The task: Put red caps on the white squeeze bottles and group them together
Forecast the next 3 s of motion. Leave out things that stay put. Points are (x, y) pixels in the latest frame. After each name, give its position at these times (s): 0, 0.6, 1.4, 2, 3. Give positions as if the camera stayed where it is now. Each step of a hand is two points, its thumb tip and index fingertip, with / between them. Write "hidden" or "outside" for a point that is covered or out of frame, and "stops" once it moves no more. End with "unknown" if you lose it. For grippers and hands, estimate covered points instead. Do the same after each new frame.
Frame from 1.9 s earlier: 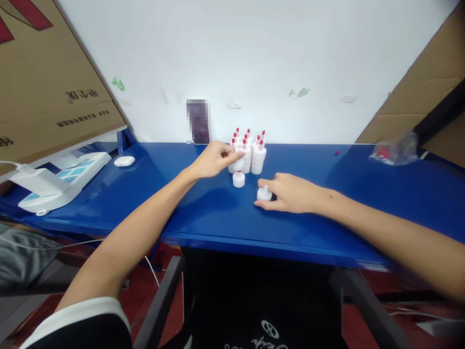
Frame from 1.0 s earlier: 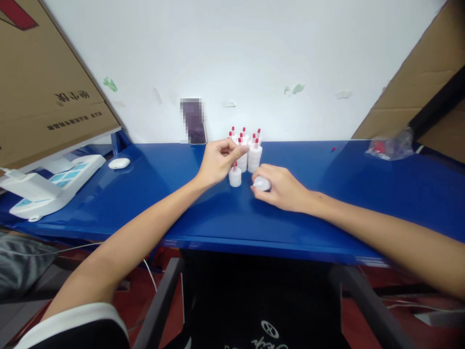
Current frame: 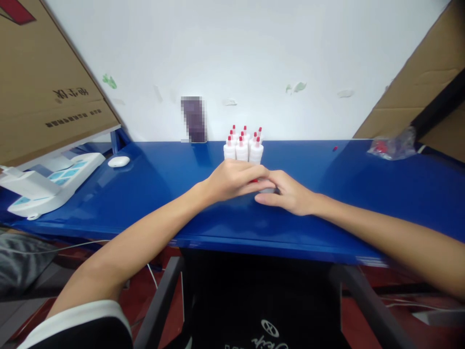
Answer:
white nozzle cap: hidden hidden (247, 162) (235, 166) hidden
white nozzle cap: hidden hidden (263, 178) (266, 168) hidden
left hand: (271, 187)/(266, 182) (268, 177)/(256, 175) (245, 154)/(228, 168) (237, 151)/(221, 161) (267, 172)/(266, 168)
right hand: (251, 198)/(244, 191) (263, 175)/(277, 192) (255, 185)/(248, 169) (257, 175)/(246, 177) (264, 173)/(251, 177)

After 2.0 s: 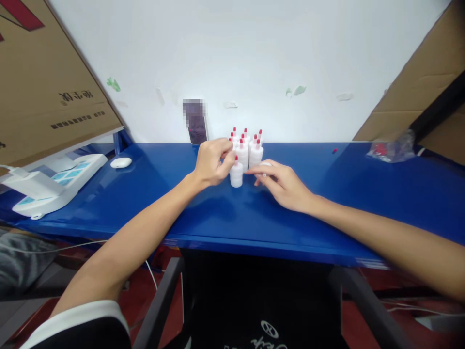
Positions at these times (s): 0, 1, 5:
white nozzle cap: (266, 170) hidden (241, 159)
left hand: (238, 153)/(222, 162) (268, 174)/(267, 170) unknown
right hand: (258, 176)/(246, 178) (264, 174)/(252, 178) (239, 166)/(235, 163)

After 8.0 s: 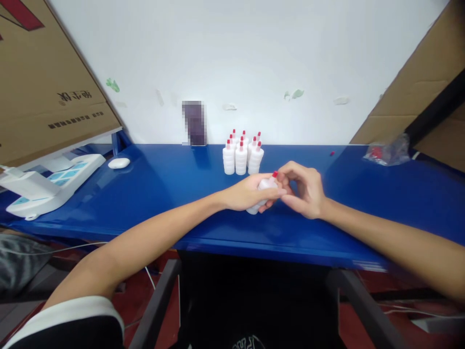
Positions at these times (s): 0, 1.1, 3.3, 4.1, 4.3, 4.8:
stack of white nozzle caps: (262, 192) (255, 188) (252, 180) (254, 174) (253, 176) (250, 170)
left hand: (290, 192)/(277, 194) (260, 194)/(264, 191) (271, 189)/(264, 185) (268, 178)/(267, 174) (268, 179)/(265, 180) (265, 170)/(261, 175)
right hand: (276, 191)/(280, 183) (262, 188)/(271, 195) (297, 301)/(267, 283) (271, 177)/(279, 186) (269, 177)/(277, 187) (269, 180)/(264, 179)

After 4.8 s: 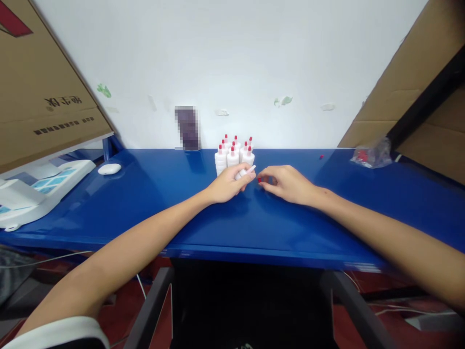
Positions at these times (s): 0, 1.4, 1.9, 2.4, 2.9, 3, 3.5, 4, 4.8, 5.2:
stack of white nozzle caps: (243, 174) (243, 176) (246, 185) (244, 177) (243, 180) (243, 182) (247, 183) stops
small red cap: (259, 180) hidden (265, 190) stops
small red cap: hidden hidden hidden (251, 175) (254, 179) (255, 180) (255, 179) (262, 184) (271, 190) (269, 191)
left hand: (257, 174)/(253, 179) (257, 177)/(252, 180) (260, 191)/(258, 184) (246, 178)/(247, 181) (254, 181)/(251, 185) (256, 185)/(252, 185) (255, 186)/(255, 187) (253, 188)/(252, 188) (255, 191)/(252, 191) (261, 192)/(255, 188)
right hand: (262, 184)/(257, 183) (263, 192)/(265, 193) (260, 183)/(261, 188) (283, 160)/(285, 167) (274, 160)/(287, 165) (268, 167)/(272, 173) (257, 180)/(263, 188) (270, 178)/(284, 188) (275, 193)/(277, 196) (267, 178)/(274, 185)

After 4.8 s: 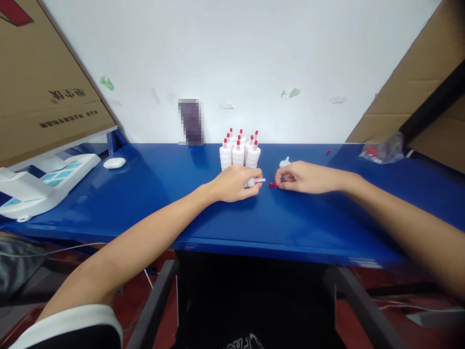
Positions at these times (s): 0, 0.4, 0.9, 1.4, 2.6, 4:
stack of white nozzle caps: (251, 182) (252, 181) (250, 178) (247, 170) (243, 179) (248, 187)
white nozzle cap: hidden hidden (264, 168) (288, 156) (286, 160) (286, 160)
left hand: (259, 185)/(257, 186) (267, 187)/(260, 183) (268, 180)/(266, 165) (246, 169)/(245, 178) (254, 166)/(250, 182) (263, 171)/(254, 191)
right hand: (280, 188)/(282, 191) (273, 173)/(279, 180) (275, 161)/(278, 167) (292, 151)/(294, 155) (279, 180)/(287, 181) (269, 176)/(273, 182)

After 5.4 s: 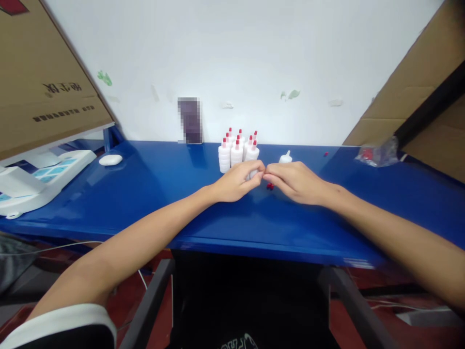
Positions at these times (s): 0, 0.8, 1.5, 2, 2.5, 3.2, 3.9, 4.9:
stack of white nozzle caps: (252, 174) (250, 182) (251, 177) (250, 178) (255, 178) (251, 177) (252, 182) (294, 144)
white nozzle cap: hidden hidden (254, 175) (288, 148) (286, 153) stops
left hand: (264, 174)/(262, 181) (258, 179)/(261, 184) (257, 183)/(258, 177) (252, 178)/(257, 182) (260, 180)/(264, 180) (251, 179)/(264, 175) (253, 184)/(262, 182) (253, 170)/(261, 149)
right hand: (264, 177)/(273, 185) (281, 182)/(290, 184) (274, 183)/(278, 182) (296, 146)/(293, 149) (285, 152)/(284, 155) (277, 183)/(284, 185) (278, 186)/(279, 188) (304, 141)/(301, 147)

